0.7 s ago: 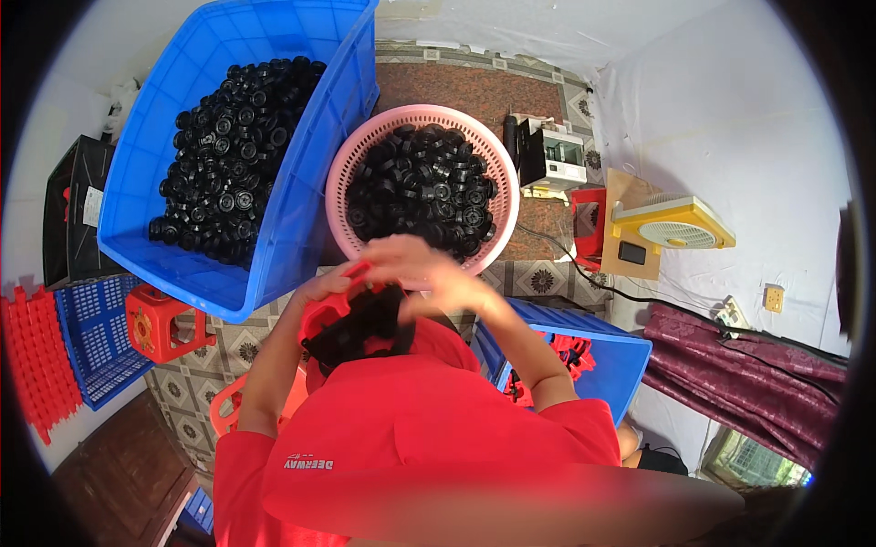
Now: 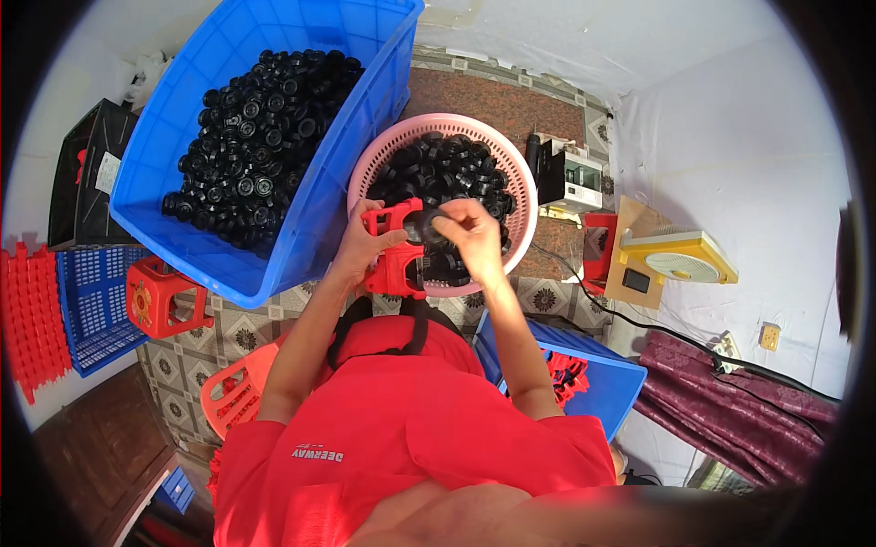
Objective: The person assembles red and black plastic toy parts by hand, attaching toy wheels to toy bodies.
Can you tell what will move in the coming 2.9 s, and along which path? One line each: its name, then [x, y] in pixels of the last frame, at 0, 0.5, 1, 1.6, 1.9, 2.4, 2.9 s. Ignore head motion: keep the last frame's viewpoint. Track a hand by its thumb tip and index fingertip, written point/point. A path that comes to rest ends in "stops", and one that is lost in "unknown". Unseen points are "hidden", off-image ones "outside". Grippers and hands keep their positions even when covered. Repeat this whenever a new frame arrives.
red plastic toy car body: [394, 249] [392, 285] [387, 262] [413, 217] [413, 206] [185, 216] hidden
black toy wheel: [433, 226] [416, 269] [401, 238] [431, 191] [437, 180] [189, 167] hidden
black toy wheel: hidden hidden hidden [443, 235] [453, 233] [235, 211] hidden
left hand: [404, 234]/[382, 208] [407, 272]/[388, 237] [393, 241]/[370, 226] [424, 195]/[390, 174] [440, 233]/[367, 156] [209, 232]/[158, 189] [94, 161]/[103, 136]
right hand: [436, 221]/[441, 212] [413, 263]/[411, 235] [417, 180]/[426, 171] [453, 235]/[452, 215] [457, 235]/[454, 186] [340, 276]/[334, 176] [391, 318]/[399, 301]

